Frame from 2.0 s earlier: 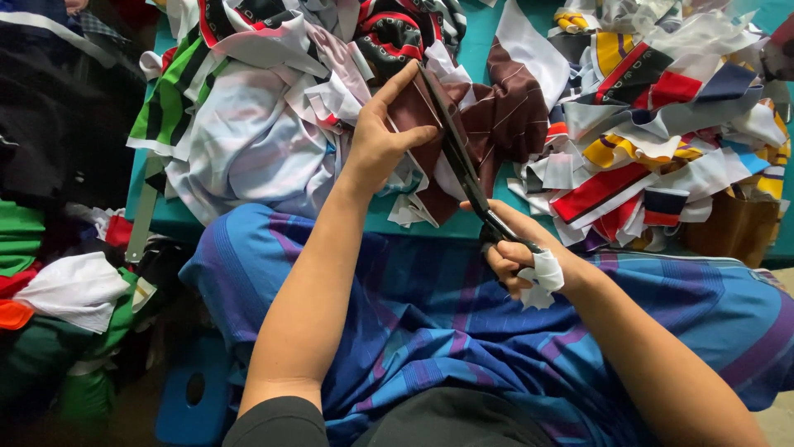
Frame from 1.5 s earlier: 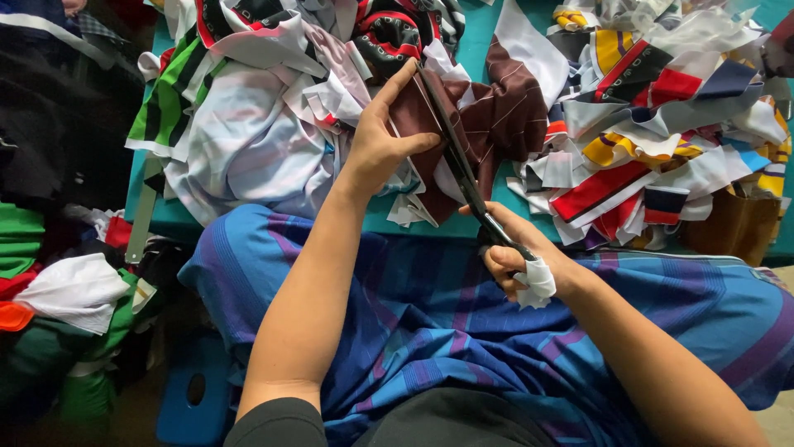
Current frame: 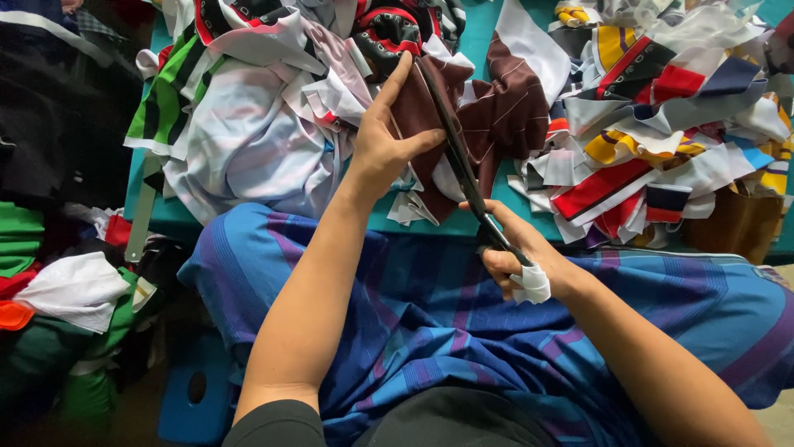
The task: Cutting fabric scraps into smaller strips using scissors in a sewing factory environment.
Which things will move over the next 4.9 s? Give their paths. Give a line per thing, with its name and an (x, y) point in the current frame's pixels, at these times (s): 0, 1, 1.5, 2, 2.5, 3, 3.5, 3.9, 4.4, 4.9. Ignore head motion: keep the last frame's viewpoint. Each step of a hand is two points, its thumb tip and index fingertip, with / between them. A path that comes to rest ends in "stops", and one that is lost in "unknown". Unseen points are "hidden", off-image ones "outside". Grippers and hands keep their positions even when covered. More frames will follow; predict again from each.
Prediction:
left hand: (444, 134)/(412, 55) (448, 141)/(402, 56) (447, 140)/(399, 55) (453, 145)/(402, 54) (424, 116)/(406, 59) (449, 148)/(410, 60) (450, 150)/(409, 63) (449, 150)/(406, 60) (453, 157)/(409, 60) (457, 168)/(415, 63)

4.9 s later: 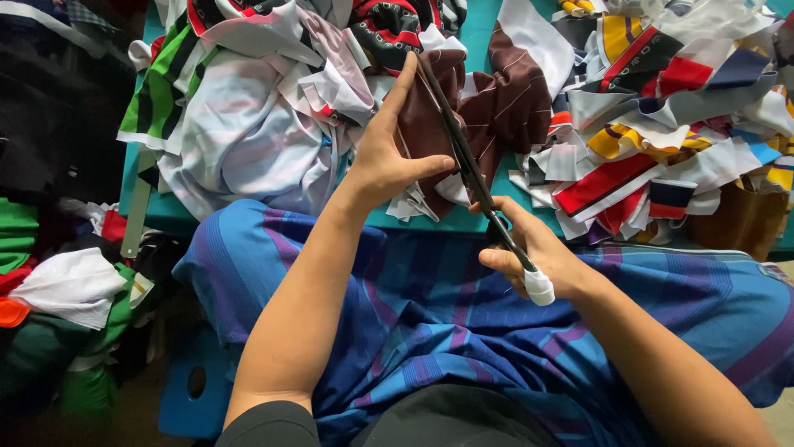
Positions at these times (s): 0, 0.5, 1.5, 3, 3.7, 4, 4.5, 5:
large black scissors with white-wrapped handle: (473, 178) (476, 178) (560, 193) (494, 109) (520, 98) (497, 105) (507, 156) (493, 178)
maroon fabric with thin white lines: (452, 122) (451, 122) (456, 130) (469, 134) (476, 152) (468, 141) (436, 122) (439, 121)
left hand: (458, 163)/(415, 54) (456, 159)/(410, 53) (383, 93)/(400, 76) (460, 148)/(467, 93) (479, 173)/(489, 142) (444, 126)/(443, 85) (373, 77)/(357, 35) (397, 92)/(374, 31)
right hand: (482, 257)/(470, 214) (488, 253)/(471, 213) (575, 260)/(581, 207) (458, 186)/(490, 124) (474, 164)/(521, 101) (491, 196)/(496, 129) (568, 237)/(515, 179) (562, 248)/(505, 192)

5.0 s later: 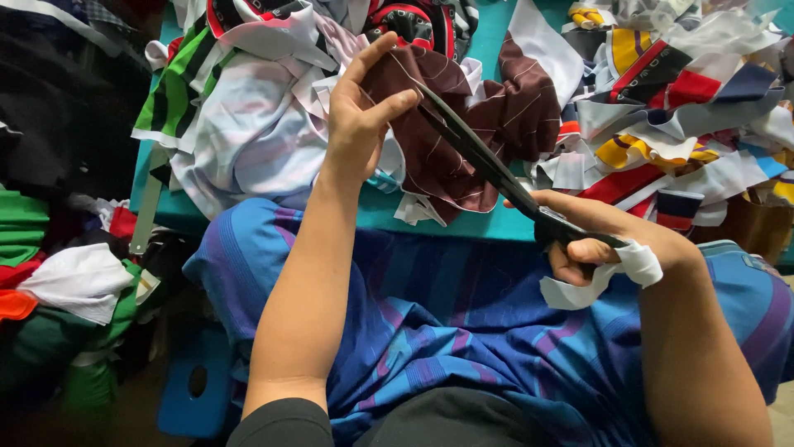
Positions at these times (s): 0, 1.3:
large black scissors with white-wrapped handle: (506, 184) (479, 171)
left hand: (413, 97)/(393, 38) (444, 125)/(408, 38)
right hand: (574, 255)/(516, 198) (503, 241)/(478, 194)

